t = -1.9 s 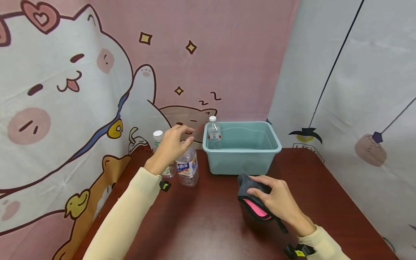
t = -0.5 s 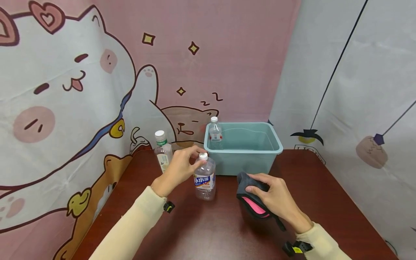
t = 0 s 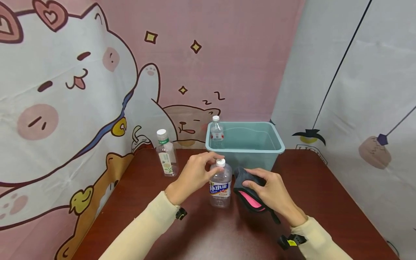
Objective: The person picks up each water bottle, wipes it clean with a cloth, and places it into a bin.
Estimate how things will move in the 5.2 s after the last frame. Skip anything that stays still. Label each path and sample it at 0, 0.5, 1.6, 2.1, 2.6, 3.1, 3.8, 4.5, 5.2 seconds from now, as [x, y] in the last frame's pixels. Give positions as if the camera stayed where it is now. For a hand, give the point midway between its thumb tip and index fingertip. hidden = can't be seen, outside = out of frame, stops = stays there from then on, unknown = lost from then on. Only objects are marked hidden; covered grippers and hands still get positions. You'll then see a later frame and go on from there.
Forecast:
dark gray and pink cloth: [249, 190] [246, 179] [242, 184] [244, 201] [243, 204] [245, 201] [243, 180] [235, 182] [240, 197]
right hand: [248, 177] [246, 167] [240, 175] [239, 190] [240, 195] [240, 189] [240, 166] [236, 170] [238, 188]

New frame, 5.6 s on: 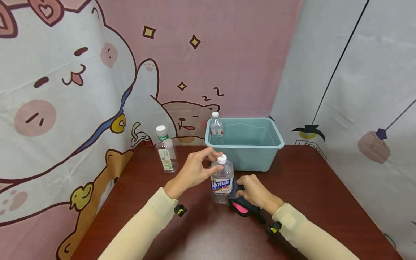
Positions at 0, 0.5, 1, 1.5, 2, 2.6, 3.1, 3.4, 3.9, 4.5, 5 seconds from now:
dark gray and pink cloth: [241, 200] [241, 199] [241, 189] [238, 175] [236, 174] [238, 176] [242, 191] [241, 198] [241, 201] [242, 197] [243, 182]
right hand: [239, 192] [239, 189] [241, 178] [237, 165] [234, 163] [238, 167] [240, 182] [240, 189] [240, 191] [239, 186] [240, 171]

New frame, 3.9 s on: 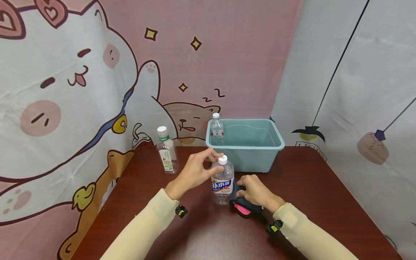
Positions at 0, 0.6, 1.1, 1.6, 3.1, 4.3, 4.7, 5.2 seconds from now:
dark gray and pink cloth: [242, 201] [243, 198] [244, 183] [240, 172] [248, 178] [249, 180] [248, 180] [238, 174]
right hand: [240, 192] [240, 187] [241, 172] [236, 161] [249, 168] [249, 170] [248, 169] [237, 164]

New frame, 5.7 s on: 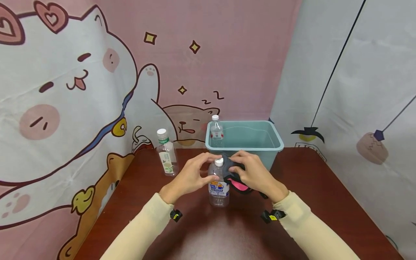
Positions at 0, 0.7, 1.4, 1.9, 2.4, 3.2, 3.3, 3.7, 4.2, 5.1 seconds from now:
dark gray and pink cloth: [236, 175] [240, 191] [241, 199] [240, 200] [240, 190] [235, 174] [235, 175] [237, 177] [240, 190] [241, 202]
right hand: [233, 166] [237, 181] [237, 190] [236, 189] [237, 179] [230, 164] [230, 165] [233, 167] [238, 180] [237, 191]

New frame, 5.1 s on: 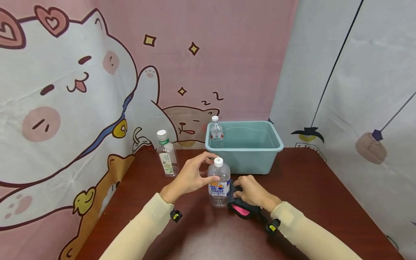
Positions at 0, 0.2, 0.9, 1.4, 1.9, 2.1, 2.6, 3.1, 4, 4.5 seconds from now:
dark gray and pink cloth: [241, 202] [241, 202] [239, 186] [235, 176] [236, 179] [237, 181] [239, 188] [239, 198] [240, 198] [239, 186]
right hand: [237, 192] [237, 191] [237, 175] [230, 167] [234, 170] [236, 172] [238, 180] [238, 189] [237, 188] [238, 175]

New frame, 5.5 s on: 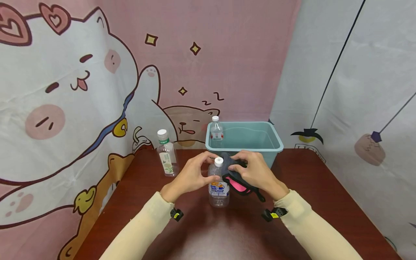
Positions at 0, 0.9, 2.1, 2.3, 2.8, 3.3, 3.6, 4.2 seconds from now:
dark gray and pink cloth: [237, 176] [245, 179] [245, 183] [245, 183] [239, 176] [235, 173] [236, 176] [238, 190]
left hand: [223, 170] [225, 162] [224, 162] [224, 161] [222, 166] stops
right hand: [233, 165] [246, 169] [245, 174] [244, 173] [239, 164] [230, 163] [232, 165] [236, 179]

